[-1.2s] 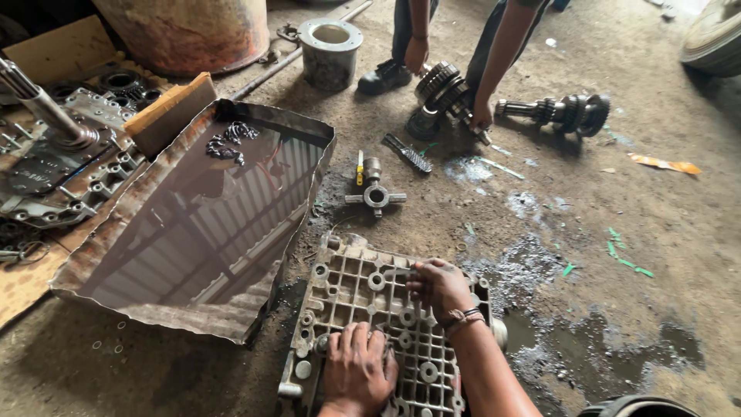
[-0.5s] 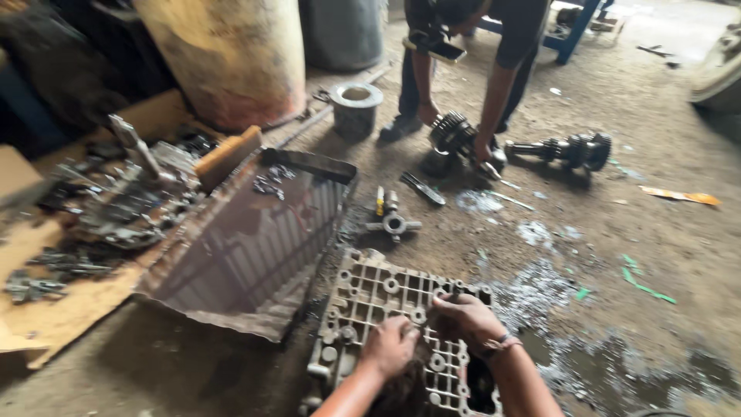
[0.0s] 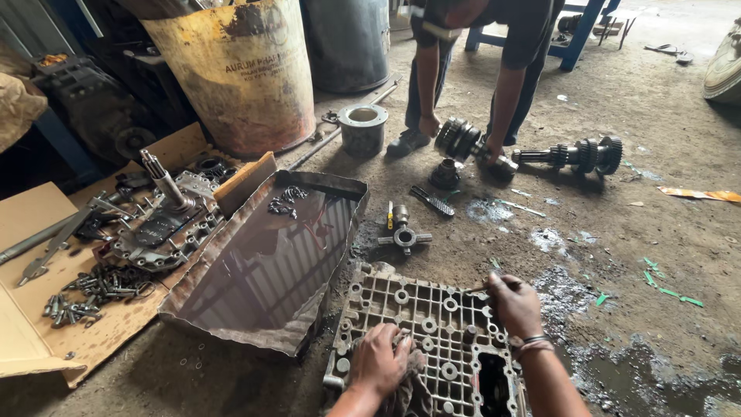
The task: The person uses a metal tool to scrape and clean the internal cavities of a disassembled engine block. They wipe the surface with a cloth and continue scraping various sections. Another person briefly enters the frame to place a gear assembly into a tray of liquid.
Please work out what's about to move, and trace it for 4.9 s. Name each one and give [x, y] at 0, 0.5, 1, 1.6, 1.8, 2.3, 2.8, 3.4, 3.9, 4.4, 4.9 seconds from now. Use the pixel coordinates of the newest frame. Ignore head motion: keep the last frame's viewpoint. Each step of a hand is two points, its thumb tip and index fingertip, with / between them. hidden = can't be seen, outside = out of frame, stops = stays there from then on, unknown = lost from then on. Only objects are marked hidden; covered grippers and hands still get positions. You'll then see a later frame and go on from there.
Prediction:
dirty cloth rag: [408, 382] [417, 368] [398, 365] [398, 365] [398, 365] [398, 365] [398, 365] [406, 378] [433, 331] [404, 343] [401, 281]
thin flat metal scraper: [478, 291] [434, 323] [430, 318] [427, 322] [428, 322] [431, 319] [430, 319] hidden hidden hidden [443, 316]
left hand: [407, 340]/[399, 341] [417, 376]/[401, 331] [404, 303]/[385, 263] [407, 293]/[394, 253] [404, 297]/[391, 259] [406, 305]/[392, 269] [397, 290]/[384, 256] [393, 361]/[393, 337] [411, 316]/[415, 308] [410, 299]/[423, 297] [389, 266]/[395, 267]
right hand: [491, 277]/[484, 287] [428, 340]/[429, 320] [426, 340]/[429, 322] [424, 344]/[427, 327] [423, 343]/[428, 325] [424, 344]/[429, 326] [425, 343]/[431, 324] [420, 347]/[429, 312] [429, 308]/[414, 302] [467, 274]/[417, 271] [434, 335]/[421, 345]

